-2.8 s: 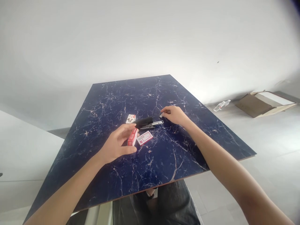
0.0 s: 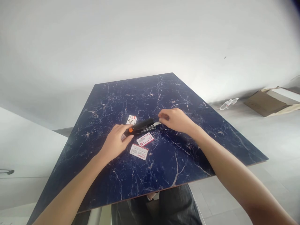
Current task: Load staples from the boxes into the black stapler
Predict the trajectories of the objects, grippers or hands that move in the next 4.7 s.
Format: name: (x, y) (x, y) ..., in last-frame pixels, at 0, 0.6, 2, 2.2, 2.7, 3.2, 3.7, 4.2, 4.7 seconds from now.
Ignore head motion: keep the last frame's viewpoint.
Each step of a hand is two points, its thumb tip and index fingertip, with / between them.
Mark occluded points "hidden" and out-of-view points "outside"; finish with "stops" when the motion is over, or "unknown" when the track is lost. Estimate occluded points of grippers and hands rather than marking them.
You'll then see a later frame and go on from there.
red and white staple box: (139, 152) (139, 152) (144, 153) (126, 145) (134, 145) (132, 148) (139, 139) stops
red and white staple box: (145, 139) (145, 139) (163, 151) (163, 150) (164, 151) (131, 143) (139, 133) stops
left hand: (131, 135)/(133, 126) (134, 136)/(134, 126) (144, 164)/(145, 145) (126, 157)/(133, 136) (138, 158)/(135, 128) (134, 155)/(129, 123) (140, 145)/(138, 119) (137, 126)/(138, 116) (139, 144)/(139, 116)
right hand: (162, 120)/(159, 119) (153, 132)/(150, 110) (160, 160)/(158, 141) (160, 160)/(159, 140) (161, 160)/(161, 143) (132, 149)/(130, 134) (144, 128)/(144, 118) (146, 125)/(145, 119) (146, 125)/(145, 119)

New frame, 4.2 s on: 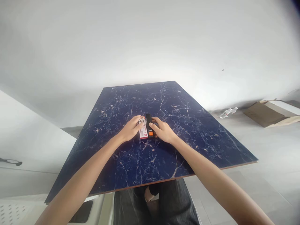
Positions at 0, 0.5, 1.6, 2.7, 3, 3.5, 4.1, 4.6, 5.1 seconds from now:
black stapler with orange tip: (150, 125) (150, 125) (210, 106) (208, 109) (208, 109) (208, 109) (208, 109) (203, 105) (161, 108)
red and white staple box: (143, 137) (143, 136) (201, 115) (201, 115) (201, 115) (201, 115) (201, 115) (197, 116) (157, 119)
red and white staple box: (143, 131) (143, 130) (203, 110) (201, 111) (201, 111) (201, 111) (201, 111) (198, 111) (158, 114)
small white printed box: (142, 121) (142, 121) (199, 105) (196, 106) (196, 106) (196, 106) (196, 106) (194, 106) (154, 109)
left hand: (142, 124)/(143, 116) (143, 140)/(144, 116) (192, 116)/(188, 102) (151, 126)/(152, 121) (152, 125)/(150, 114) (146, 127)/(146, 118) (144, 125)/(143, 113) (118, 118)/(117, 111) (127, 125)/(127, 118)
right hand: (150, 123)/(149, 119) (151, 123)/(149, 119) (217, 103)/(216, 101) (148, 129)/(145, 116) (150, 130)/(149, 111) (151, 129)/(150, 116) (157, 116)/(158, 104) (203, 105)/(202, 104) (159, 108)/(160, 104)

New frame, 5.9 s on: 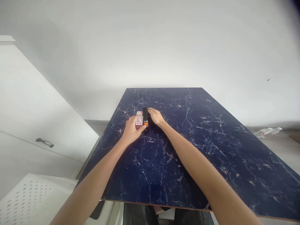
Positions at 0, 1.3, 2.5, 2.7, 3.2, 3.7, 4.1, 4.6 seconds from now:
red and white staple box: (139, 121) (135, 120) (135, 120) (135, 120) (135, 119) (131, 120) (132, 120) (138, 115)
silver strip of staples: hidden hidden hidden hidden hidden hidden (155, 109) (156, 115)
left hand: (145, 126)/(141, 115) (137, 127)/(133, 112) (136, 123)/(136, 120) (136, 123)/(135, 119) (134, 122)/(131, 113) (126, 120)/(128, 120) (136, 125)/(134, 125) (135, 118)/(135, 112)
right hand: (149, 110)/(145, 112) (149, 118)/(144, 116) (155, 114)/(149, 116) (154, 114)/(149, 117) (153, 111)/(150, 110) (156, 108)/(153, 106) (156, 108)/(155, 107) (158, 115)/(158, 114)

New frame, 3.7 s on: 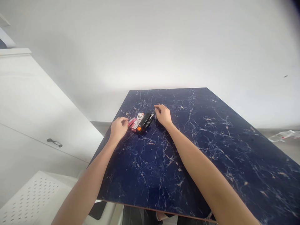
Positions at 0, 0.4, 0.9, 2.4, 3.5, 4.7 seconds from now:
red and white staple box: (132, 121) (133, 122) (138, 116) (153, 130) (158, 131) (154, 136)
silver strip of staples: hidden (156, 110) (157, 117) (164, 127) hidden hidden
left hand: (127, 122)/(129, 121) (136, 126)/(135, 126) (135, 120)/(135, 114) (151, 130)/(151, 127) (152, 135)/(154, 127) (157, 145)/(154, 125)
right hand: (157, 109)/(154, 107) (157, 109)/(157, 109) (159, 116)/(159, 115) (167, 126)/(165, 124) (165, 124)/(164, 125) (157, 137)/(158, 127)

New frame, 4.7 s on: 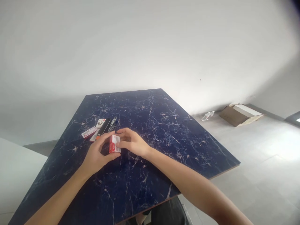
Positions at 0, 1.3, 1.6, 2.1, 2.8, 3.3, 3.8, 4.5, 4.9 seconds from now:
red and white staple box: (114, 144) (114, 145) (114, 145) (111, 148) (109, 141) (76, 132) (83, 130) (88, 130) (88, 131)
left hand: (119, 152)/(114, 132) (114, 142)/(116, 130) (113, 142)/(115, 130) (112, 142)/(117, 132) (104, 141)/(109, 130) (75, 129)/(74, 130) (83, 129)/(85, 126) (105, 144)/(103, 128) (99, 139)/(98, 126)
right hand: (116, 144)/(117, 133) (118, 148)/(110, 138) (117, 147)/(109, 141) (116, 150)/(107, 143) (114, 149)/(111, 135) (116, 135)/(116, 123) (116, 126)/(115, 115) (117, 128)/(110, 119) (116, 129)/(110, 118)

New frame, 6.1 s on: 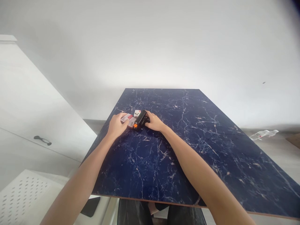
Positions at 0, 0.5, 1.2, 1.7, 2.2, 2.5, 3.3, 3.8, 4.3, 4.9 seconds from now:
black stapler with orange tip: (140, 121) (141, 121) (164, 130) (172, 129) (171, 129) (170, 130) (166, 131) (169, 131) (165, 130) (168, 133)
red and white staple box: (131, 122) (131, 121) (138, 125) (149, 132) (154, 138) (154, 139) (154, 139) (157, 142) hidden hidden
red and white staple box: (126, 117) (122, 119) hidden hidden (127, 132) (119, 130) stops
left hand: (127, 120)/(128, 115) (126, 120)/(124, 115) (137, 127)/(137, 121) (146, 134)/(147, 127) (148, 136)/(150, 128) (137, 127)/(135, 124) (146, 136)/(146, 134) (157, 146)/(162, 142) (148, 131)/(149, 123) (143, 127)/(144, 121)
right hand: (147, 124)/(143, 111) (146, 125)/(144, 113) (165, 134)/(166, 126) (169, 135)/(169, 122) (169, 135)/(169, 121) (169, 134)/(169, 120) (169, 135)/(169, 121) (169, 134)/(169, 121) (167, 134)/(166, 120) (168, 133)/(166, 121)

